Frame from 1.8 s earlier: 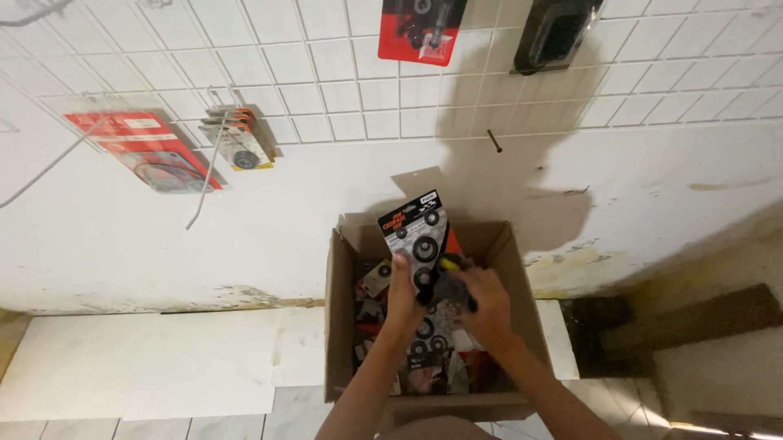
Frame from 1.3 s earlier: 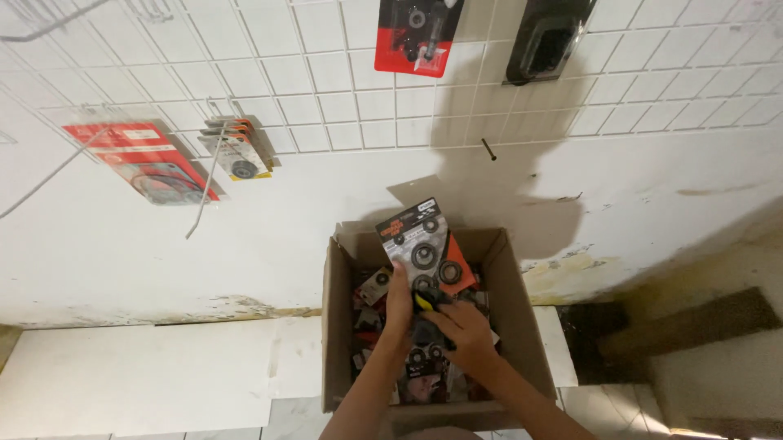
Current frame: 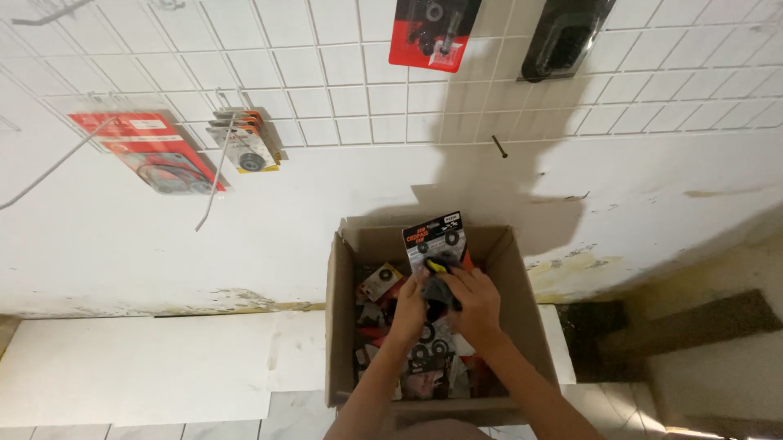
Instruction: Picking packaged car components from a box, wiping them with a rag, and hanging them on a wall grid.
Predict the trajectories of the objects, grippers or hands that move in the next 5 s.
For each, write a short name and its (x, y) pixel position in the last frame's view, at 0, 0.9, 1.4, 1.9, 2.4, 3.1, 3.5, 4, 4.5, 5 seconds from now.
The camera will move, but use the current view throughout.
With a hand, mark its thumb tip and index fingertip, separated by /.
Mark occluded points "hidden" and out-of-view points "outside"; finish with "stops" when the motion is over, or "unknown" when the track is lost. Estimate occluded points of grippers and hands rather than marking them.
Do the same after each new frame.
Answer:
black and orange oil seal pack: (437, 260) (440, 278) (440, 279) (433, 277) (423, 274) (416, 265) (417, 266) (435, 267) (435, 264) (442, 273)
gray and yellow rag: (439, 284) (467, 263) (431, 293) (424, 299) (443, 300) (447, 304) (451, 298) (427, 317) (430, 291) (460, 262)
left hand: (422, 281)/(425, 270) (424, 275)/(430, 267) (412, 275)/(426, 273) (400, 266)/(418, 268) (403, 262)/(407, 257) (386, 260)/(399, 252) (388, 264)/(402, 254) (405, 269)/(421, 266) (405, 270)/(428, 266) (417, 276)/(418, 272)
right hand: (448, 294)/(445, 270) (457, 270)/(463, 246) (450, 297)/(436, 282) (439, 331)/(423, 300) (454, 317)/(448, 292) (456, 322)/(455, 296) (457, 322)/(455, 291) (444, 323)/(436, 299) (443, 307)/(432, 290) (466, 269)/(466, 249)

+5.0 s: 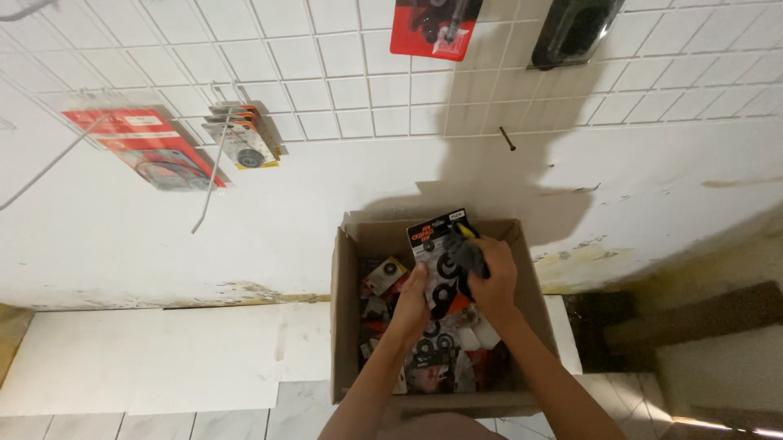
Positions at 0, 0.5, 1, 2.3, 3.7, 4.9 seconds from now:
black and orange oil seal pack: (448, 264) (461, 261) (450, 281) (433, 261) (411, 254) (329, 196)
gray and yellow rag: (466, 254) (423, 271) (449, 250) (458, 277) (454, 303) hidden
left hand: (423, 268)/(423, 263) (432, 280)/(438, 276) (424, 274)/(423, 263) (405, 248)/(424, 242) (380, 247)/(393, 236) (281, 195)/(254, 158)
right hand: (472, 261)/(473, 241) (444, 277)/(433, 262) (458, 269)/(447, 250) (467, 285)/(460, 267) (450, 322)/(445, 299) (395, 172)/(389, 157)

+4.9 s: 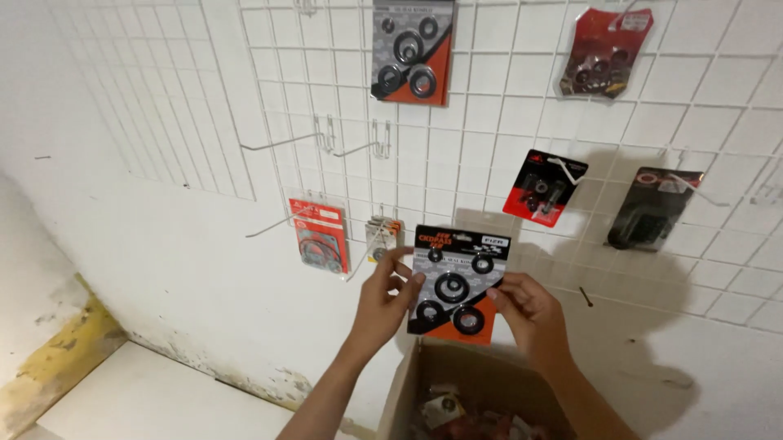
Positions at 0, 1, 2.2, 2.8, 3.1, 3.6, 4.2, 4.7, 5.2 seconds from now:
black and orange oil seal pack: (455, 286) (399, 9) (421, 24) (422, 19) (419, 0) hidden hidden hidden hidden
gray and yellow rag: hidden hidden hidden hidden hidden (526, 390) outside outside outside
small orange and white metal ring pack: hidden hidden hidden hidden hidden hidden (461, 424) outside outside
left hand: (421, 278)/(415, 253) (359, 7)/outside (386, 47)/outside (399, 62)/(387, 9) (461, 147)/(463, 100) (504, 343)/(509, 303) outside/(480, 437) outside outside
right hand: (493, 296)/(492, 285) (443, 16)/outside (468, 33)/outside (472, 43)/(477, 3) (471, 104)/(477, 76) (509, 293)/(504, 289) outside/(497, 435) outside outside

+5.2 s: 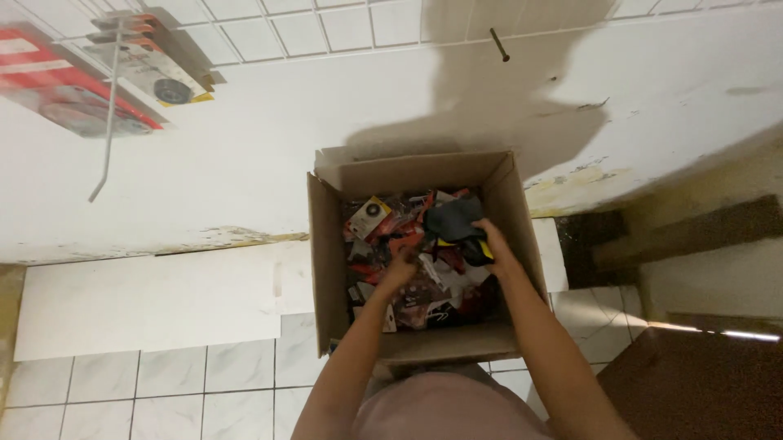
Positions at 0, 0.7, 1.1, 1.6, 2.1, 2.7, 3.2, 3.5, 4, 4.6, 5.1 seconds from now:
gray and yellow rag: (459, 227) (473, 237) (446, 215) (438, 216) (426, 202) (443, 211) (457, 209) (454, 211) (446, 230) (472, 247) (458, 235)
small orange and white metal ring pack: (407, 248) (426, 252) (428, 220) (418, 214) (412, 210) (419, 214) (417, 208) (415, 212) (404, 212) (423, 233) (411, 237)
left hand: (421, 267)/(420, 265) (418, 260)/(412, 257) (432, 256)/(439, 237) (413, 242)/(416, 207) (417, 236)/(419, 201) (420, 245)/(420, 206) (413, 235)/(420, 208) (399, 221)/(414, 212) (381, 225)/(404, 208) (408, 246)/(407, 227) (409, 245)/(404, 217)
right hand: (470, 223)/(465, 225) (472, 236)/(487, 221) (453, 241)/(434, 213) (448, 250)/(424, 226) (452, 232)/(441, 201) (455, 245)/(436, 204) (467, 238)/(447, 211) (468, 239)/(445, 207) (439, 272)/(418, 249) (465, 243)/(465, 219) (453, 243)/(460, 211)

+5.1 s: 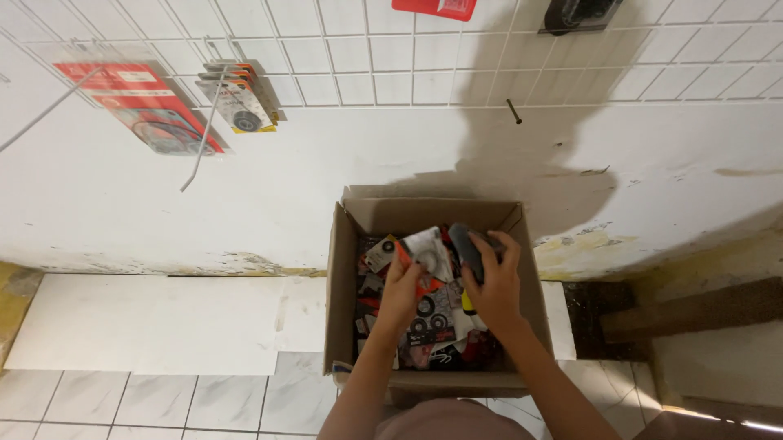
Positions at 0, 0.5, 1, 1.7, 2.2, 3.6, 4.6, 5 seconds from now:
gray and yellow rag: (471, 258) (434, 273) (426, 292) (438, 295) (437, 286) (451, 235) (445, 247) (442, 248)
small orange and white metal ring pack: (426, 259) (414, 241) (410, 241) (417, 245) (423, 240) (425, 254) (424, 263) (430, 271)
left hand: (424, 266)/(420, 241) (419, 250)/(427, 246) (385, 246)/(402, 239) (395, 249)/(413, 240) (416, 249)/(431, 252) (415, 251)/(428, 251) (423, 265)/(433, 263) (428, 269)/(437, 265)
right hand: (466, 265)/(473, 236) (440, 256)/(438, 240) (426, 274)/(428, 259) (435, 284)/(434, 270) (429, 265)/(434, 254) (462, 245)/(446, 233) (454, 256)/(438, 244) (458, 259)/(440, 249)

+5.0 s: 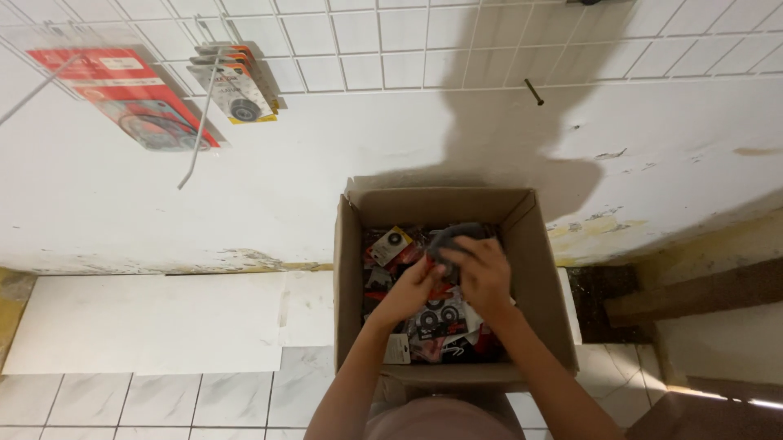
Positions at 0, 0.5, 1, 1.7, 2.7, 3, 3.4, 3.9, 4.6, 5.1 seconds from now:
gray and yellow rag: (454, 244) (466, 234) (459, 246) (461, 239) (462, 232) (463, 229) (454, 237) (463, 236) (468, 223) (470, 212)
small orange and white metal ring pack: (440, 268) (439, 261) (433, 265) (432, 265) (431, 260) (432, 259) (434, 260) (436, 261) (438, 229) (443, 223)
left hand: (438, 266)/(447, 262) (442, 268)/(446, 264) (431, 271)/(426, 251) (439, 263)/(438, 248) (437, 273)/(446, 256) (438, 274)/(444, 262) (445, 278)/(449, 261) (439, 280)/(446, 268) (449, 238)/(432, 216) (445, 234)/(425, 216)
right hand: (471, 256)/(452, 245) (466, 251)/(452, 244) (457, 262)/(436, 252) (462, 256)/(443, 244) (468, 249)/(449, 233) (469, 252)/(449, 235) (448, 264)/(426, 251) (468, 253)/(452, 239) (468, 237)/(467, 218) (471, 225)/(472, 202)

